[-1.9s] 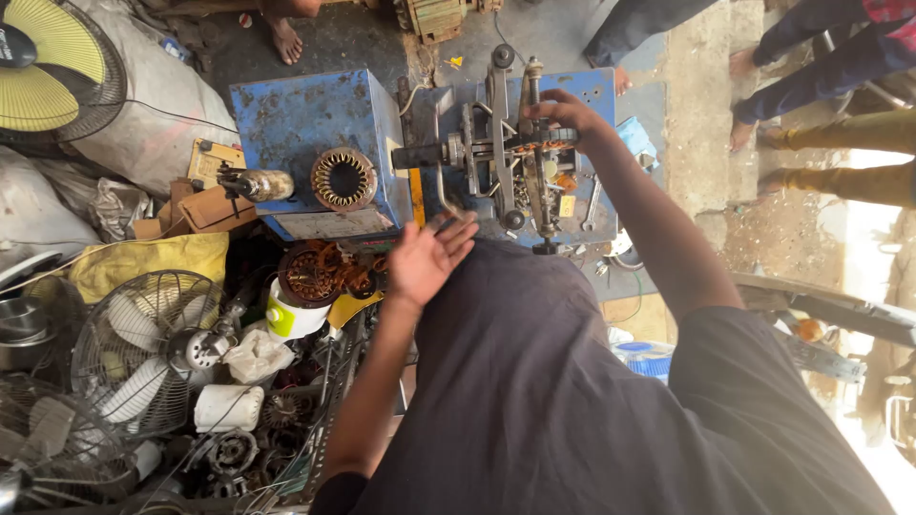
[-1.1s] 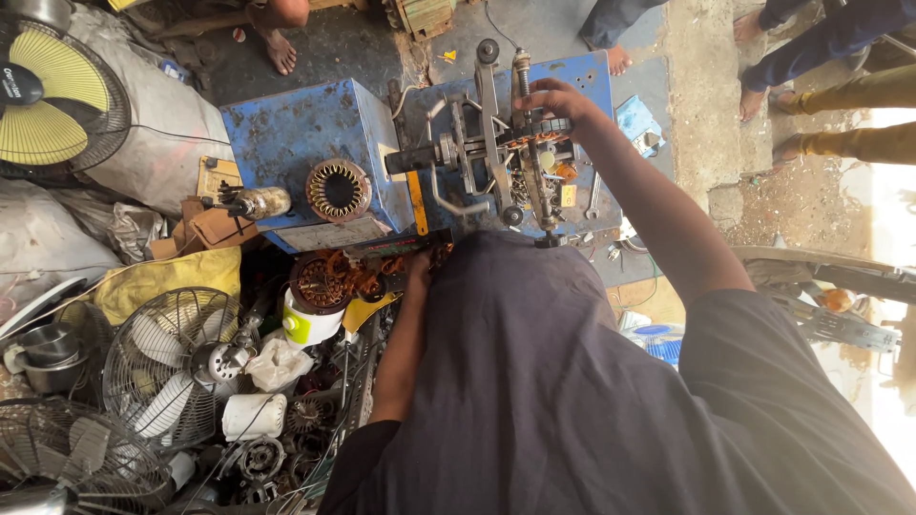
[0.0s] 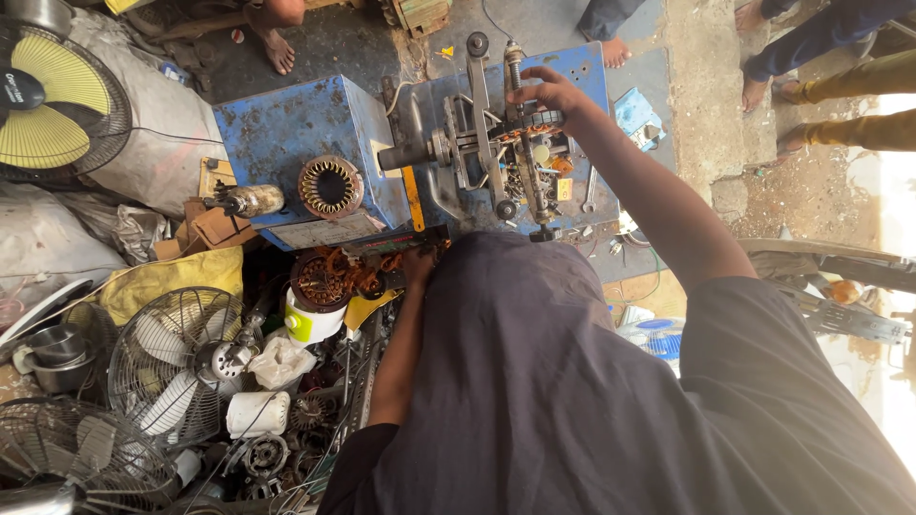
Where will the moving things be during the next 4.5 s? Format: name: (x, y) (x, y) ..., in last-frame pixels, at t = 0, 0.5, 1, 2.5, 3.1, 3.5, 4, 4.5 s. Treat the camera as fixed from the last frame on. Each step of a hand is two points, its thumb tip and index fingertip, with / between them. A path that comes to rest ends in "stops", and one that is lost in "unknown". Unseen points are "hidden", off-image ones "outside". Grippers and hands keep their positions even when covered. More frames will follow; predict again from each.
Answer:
left hand: (435, 240)/(436, 241) (276, 254)/(276, 253) (249, 200)/(247, 188) (243, 199)/(238, 182) stops

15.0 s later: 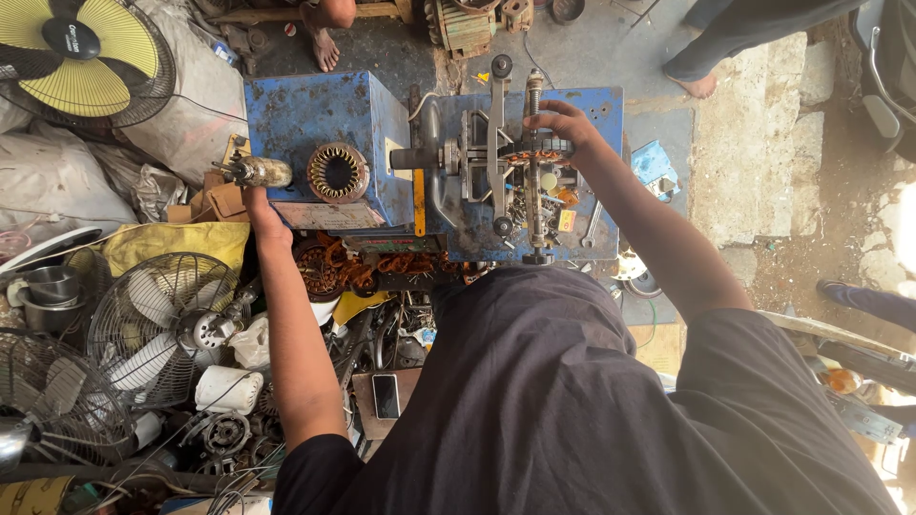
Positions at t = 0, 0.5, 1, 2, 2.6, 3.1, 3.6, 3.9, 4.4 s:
flat fan stator with copper windings: (534, 150) (534, 150) (535, 148) (543, 122) (559, 119) (558, 122) (554, 132) (564, 135) (564, 135)
left hand: (258, 178)/(262, 163) (260, 182)/(264, 167) (258, 221)/(249, 216) (518, 148)/(521, 138) (554, 157)/(556, 149) (553, 146)/(536, 151) (541, 174)/(542, 181) (534, 173)/(549, 175) (552, 112)/(544, 110)
right hand: (528, 126)/(536, 105) (574, 116)/(583, 112) (520, 175)/(556, 171) (550, 135)/(562, 115) (586, 125)/(581, 115) (565, 136)/(588, 105) (561, 140)/(564, 124) (564, 163)/(558, 146) (548, 176)/(560, 142)

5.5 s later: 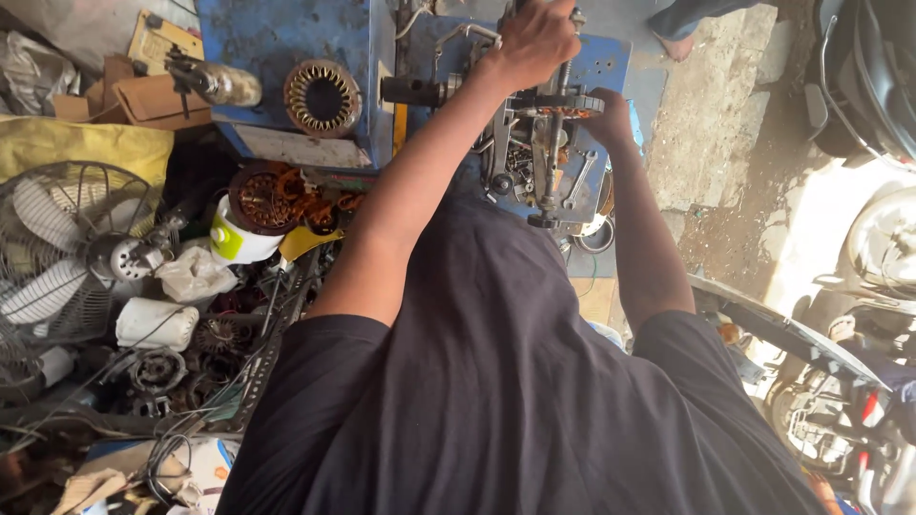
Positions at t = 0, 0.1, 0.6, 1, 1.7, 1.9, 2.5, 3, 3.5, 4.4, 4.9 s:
left hand: (548, 43)/(550, 49) (553, 38)/(551, 47) (552, 39)/(551, 46) (569, 38)/(563, 40) (6, 66)/outside (146, 64)/(150, 43) (164, 137)/(123, 153) (410, 180)/(416, 184) (408, 184)/(411, 183) (380, 183)/(390, 186) (202, 95)/(195, 87)
right hand: (566, 112)/(590, 86) (575, 91)/(588, 81) (559, 104)/(557, 95) (554, 99)/(547, 93) (584, 36)/(567, 58) (590, 32)/(569, 58) (559, 58)/(566, 48) (539, 80)/(553, 49) (542, 84)/(553, 54) (542, 84)/(556, 50) (550, 82)/(562, 51)

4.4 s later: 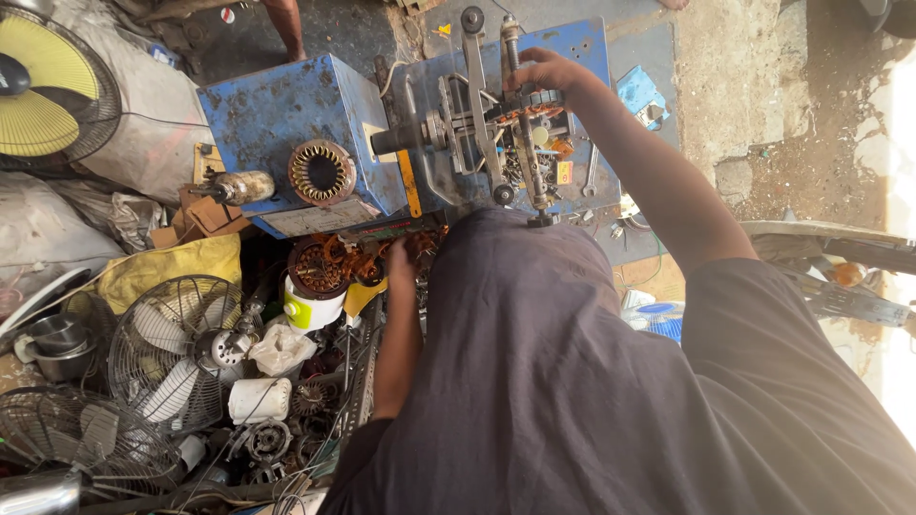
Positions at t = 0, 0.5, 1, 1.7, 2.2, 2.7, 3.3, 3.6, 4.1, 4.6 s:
left hand: (407, 230)/(415, 230) (241, 207)/(237, 203) (243, 195)/(245, 180) (246, 196)/(246, 178) (246, 194)/(249, 177) (245, 194)/(240, 178) (244, 194)/(237, 176) (246, 193)/(243, 178) stops

